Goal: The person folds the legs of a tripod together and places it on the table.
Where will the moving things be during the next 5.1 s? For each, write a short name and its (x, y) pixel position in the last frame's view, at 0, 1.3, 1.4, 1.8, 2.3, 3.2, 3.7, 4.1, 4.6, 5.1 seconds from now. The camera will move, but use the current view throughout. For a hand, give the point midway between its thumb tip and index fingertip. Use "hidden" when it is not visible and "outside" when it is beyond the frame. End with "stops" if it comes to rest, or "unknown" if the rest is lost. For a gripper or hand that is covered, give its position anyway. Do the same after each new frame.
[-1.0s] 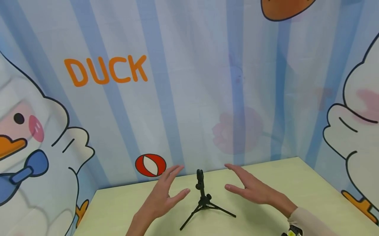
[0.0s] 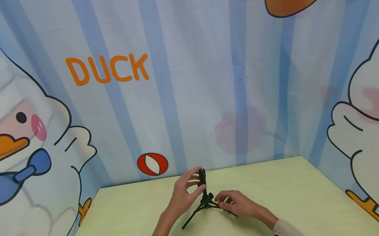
right hand: (214, 195) (218, 202) (218, 201) (217, 201) (217, 201) (217, 200) (218, 202) (217, 201) (216, 199) (215, 198)

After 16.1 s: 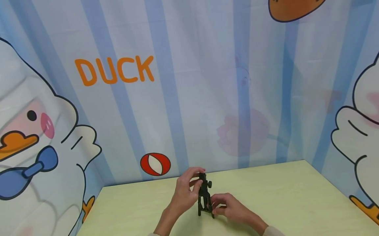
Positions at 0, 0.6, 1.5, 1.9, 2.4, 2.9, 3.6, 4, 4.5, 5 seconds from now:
black mini tripod: (204, 194) (204, 194) (204, 194) (204, 195) (204, 195) (204, 195) (203, 194) (204, 193) (203, 201) (205, 206)
left hand: (203, 172) (205, 173) (203, 173) (202, 173) (205, 174) (205, 175) (191, 180) (185, 187) (185, 198) (187, 202)
right hand: (207, 201) (208, 202) (208, 200) (208, 202) (205, 203) (202, 203) (212, 196) (219, 190) (220, 193) (220, 197)

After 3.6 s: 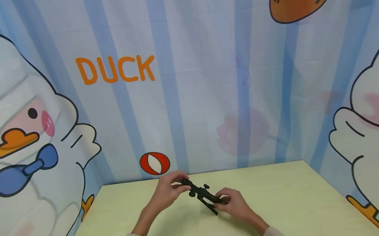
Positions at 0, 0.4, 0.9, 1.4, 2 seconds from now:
black mini tripod: (202, 193) (203, 193) (202, 201) (204, 205) (203, 204)
left hand: (190, 179) (184, 186) (184, 197) (186, 201) (186, 201)
right hand: (211, 196) (218, 189) (219, 192) (219, 196) (218, 195)

